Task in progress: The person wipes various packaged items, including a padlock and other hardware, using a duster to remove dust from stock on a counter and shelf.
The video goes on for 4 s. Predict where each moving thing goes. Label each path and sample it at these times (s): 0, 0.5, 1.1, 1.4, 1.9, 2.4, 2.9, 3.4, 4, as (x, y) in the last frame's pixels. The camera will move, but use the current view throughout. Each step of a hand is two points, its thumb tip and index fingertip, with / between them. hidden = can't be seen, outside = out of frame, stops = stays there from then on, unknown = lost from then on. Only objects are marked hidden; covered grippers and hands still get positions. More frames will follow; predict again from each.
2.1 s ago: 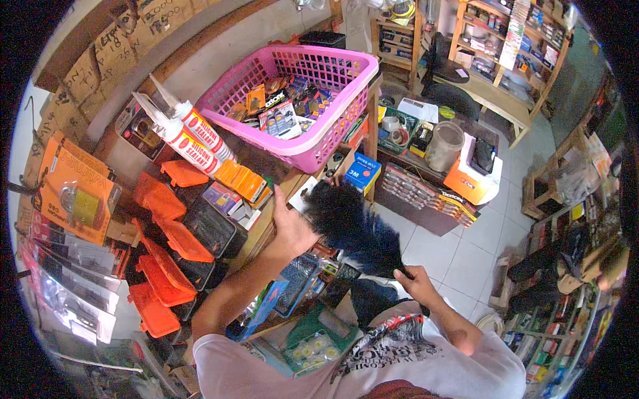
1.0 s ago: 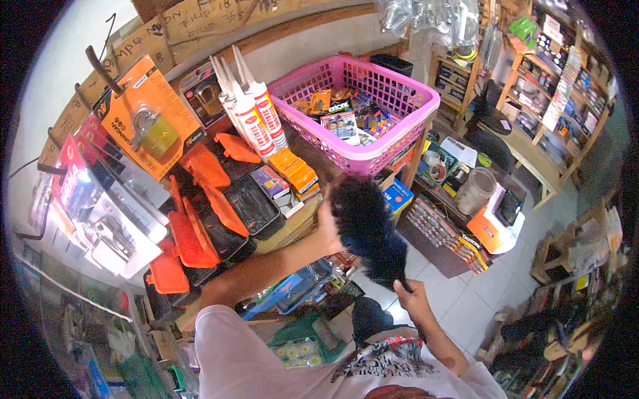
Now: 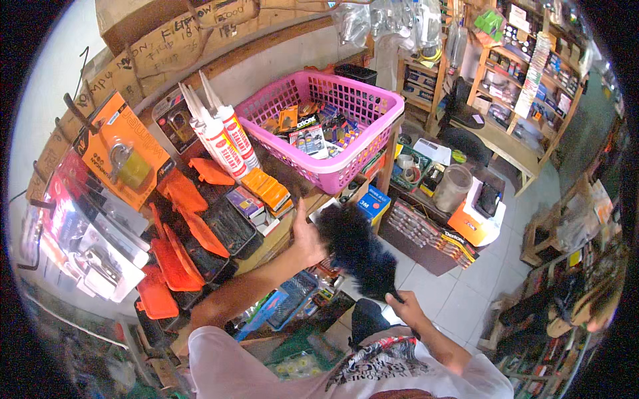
black feather duster with pink handle: (359, 251) (361, 240) (362, 245) (356, 252) (373, 173) (317, 132) stops
brass padlock on orange card: (321, 210) (318, 221) (320, 224) (325, 226) (333, 229) (332, 230) (344, 237) (341, 262) (130, 167)
left hand: (299, 198)/(350, 204) (305, 197)/(353, 201) (302, 197)/(352, 202) (303, 199)/(350, 205) (309, 198)/(346, 205) (311, 200)/(347, 208) (334, 213)/(352, 219) (317, 203)/(346, 209) (326, 206)/(351, 211)
right hand: (386, 294)/(393, 307) (384, 288)/(386, 297) (384, 291)/(389, 304) (389, 291)/(391, 302) (422, 234)/(415, 231) (402, 152)/(376, 148) (348, 251)/(348, 231) (357, 272)/(352, 268) (202, 199)/(193, 192)

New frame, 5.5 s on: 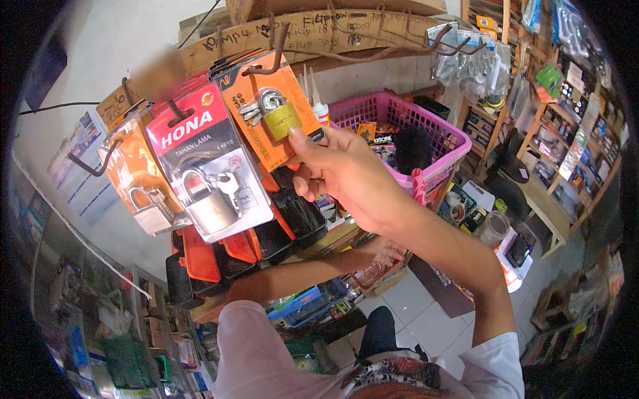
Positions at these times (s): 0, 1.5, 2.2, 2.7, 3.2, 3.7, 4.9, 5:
black feather duster with pink handle: (414, 160) (430, 127) (403, 111) (380, 139) (363, 159) stops
left hand: (389, 233)/(401, 240) (396, 235)/(398, 246) (385, 238)/(389, 248) (383, 239)/(390, 250) (369, 241)/(375, 251) (378, 239)/(384, 246) (375, 243)/(380, 250) (374, 244)/(379, 250)
right hand: (297, 132)/(286, 154) (450, 146)/(444, 144) (435, 132)/(428, 131) (417, 141)/(409, 143) (393, 143)/(385, 153) (378, 127)/(382, 126) (366, 134)/(368, 129) (366, 131)/(368, 128)

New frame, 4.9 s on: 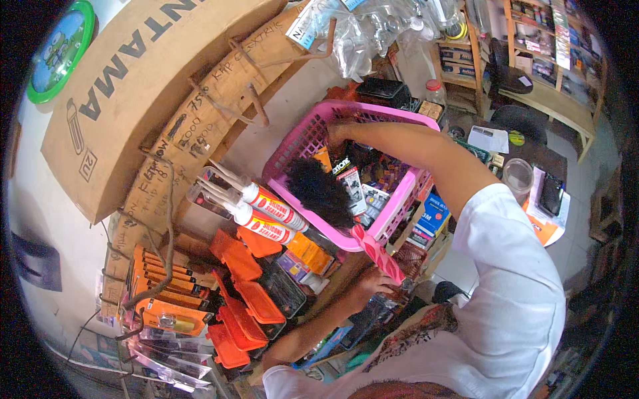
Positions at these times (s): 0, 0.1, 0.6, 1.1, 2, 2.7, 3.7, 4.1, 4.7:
black feather duster with pink handle: (327, 198) (327, 198) (327, 198) (327, 198) (327, 198) (327, 198) (346, 197) (380, 218) (392, 217)
brass padlock on orange card: hidden hidden hidden (362, 154) (368, 134) (388, 289) (379, 281) (378, 287) (381, 279)
orange carded hardware pack: hidden hidden hidden (372, 168) (383, 177) stops
left hand: (382, 270)/(393, 270) (382, 270)/(393, 269) (385, 273)/(395, 266) (380, 263)/(394, 270) (386, 266)/(397, 268) (382, 272)/(400, 272) (392, 287)/(393, 270) (394, 279)/(400, 261) (371, 257)/(387, 259)
right hand: (331, 156)/(333, 146) (330, 153)/(332, 145) (335, 132)/(340, 129) (362, 159)/(369, 151) (380, 137)/(380, 137) (398, 288)/(407, 299) (417, 300)/(403, 294) (428, 307)/(420, 304) (430, 297)/(426, 294)

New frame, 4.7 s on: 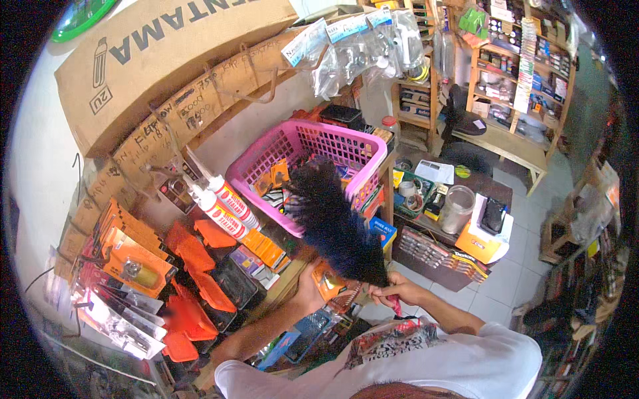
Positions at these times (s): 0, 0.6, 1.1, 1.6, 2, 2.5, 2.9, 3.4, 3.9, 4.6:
black feather duster with pink handle: (339, 227) (387, 267) (370, 290) (367, 292) (372, 285) (365, 292) (367, 292) (377, 281) (368, 285) (374, 282)
left hand: (319, 259)/(335, 261) (298, 256)/(333, 260) (304, 257)/(344, 257) (305, 254)/(342, 257) stops
right hand: (377, 295)/(372, 293) (417, 306)/(416, 313) (402, 327)/(408, 335) (404, 327)/(406, 330) (404, 324)/(405, 325) (403, 323)/(405, 327) (402, 323)/(405, 329) stops

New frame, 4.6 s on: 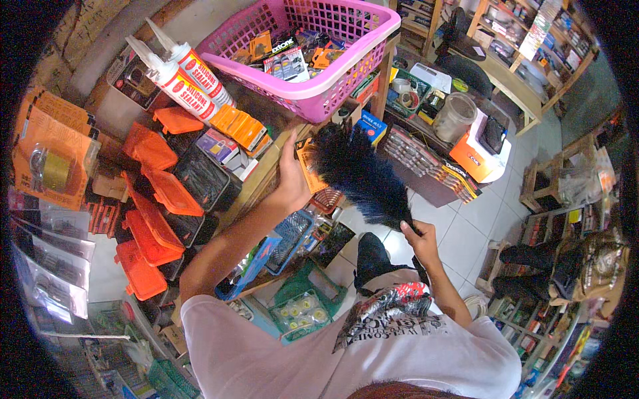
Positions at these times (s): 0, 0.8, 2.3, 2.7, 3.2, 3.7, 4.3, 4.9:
black feather duster with pink handle: (366, 178) (359, 182) (358, 184) (358, 186) (363, 189) (365, 192) stops
brass padlock on orange card: (313, 168) hidden hidden hidden hidden (332, 150) (327, 153) (325, 153)
left hand: (293, 131)/(333, 134) (296, 133)/(335, 137) (308, 139)/(340, 135) (303, 136)/(339, 140) (343, 162)/(318, 142) (320, 156)/(337, 147) (321, 152)/(348, 153) (319, 149)/(341, 150)
right hand: (402, 224)/(407, 240) (400, 228)/(405, 240) (399, 232)/(404, 245) (402, 229)/(407, 242) (407, 227)/(411, 234) (410, 229)/(412, 222) (412, 231)/(414, 227) (412, 226)/(418, 240)

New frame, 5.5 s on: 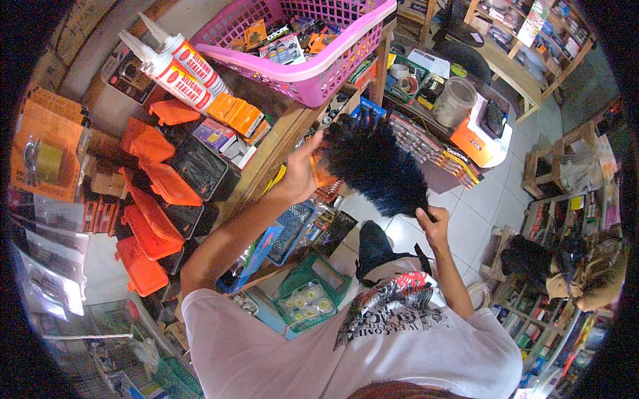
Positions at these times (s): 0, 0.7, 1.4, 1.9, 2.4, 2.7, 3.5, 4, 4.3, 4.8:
black feather duster with pink handle: (379, 170) (376, 174) (367, 185) (374, 179) (366, 186) (370, 184) (374, 179) (361, 182) (357, 178) (364, 167)
brass padlock on orange card: (323, 170) (321, 171) (325, 140) (324, 139) (325, 140) (325, 140) (321, 145) (326, 134) (329, 130) (314, 171)
left hand: (318, 130)/(345, 131) (321, 147)/(341, 138) (313, 124)/(351, 130) (316, 140)/(337, 140) (324, 134)/(349, 132) (315, 144)/(334, 145) (311, 137)/(347, 142) (307, 125)/(347, 133) (284, 115)/(349, 125) (281, 117)/(341, 121)
right hand: (418, 209)/(424, 225) (415, 211)/(422, 225) (413, 216)/(422, 223) (416, 214)/(428, 225) (413, 216)/(425, 226) (413, 217)/(425, 226) (415, 214)/(423, 226) (405, 217)/(416, 226) (402, 215)/(409, 226) (404, 211)/(409, 221)

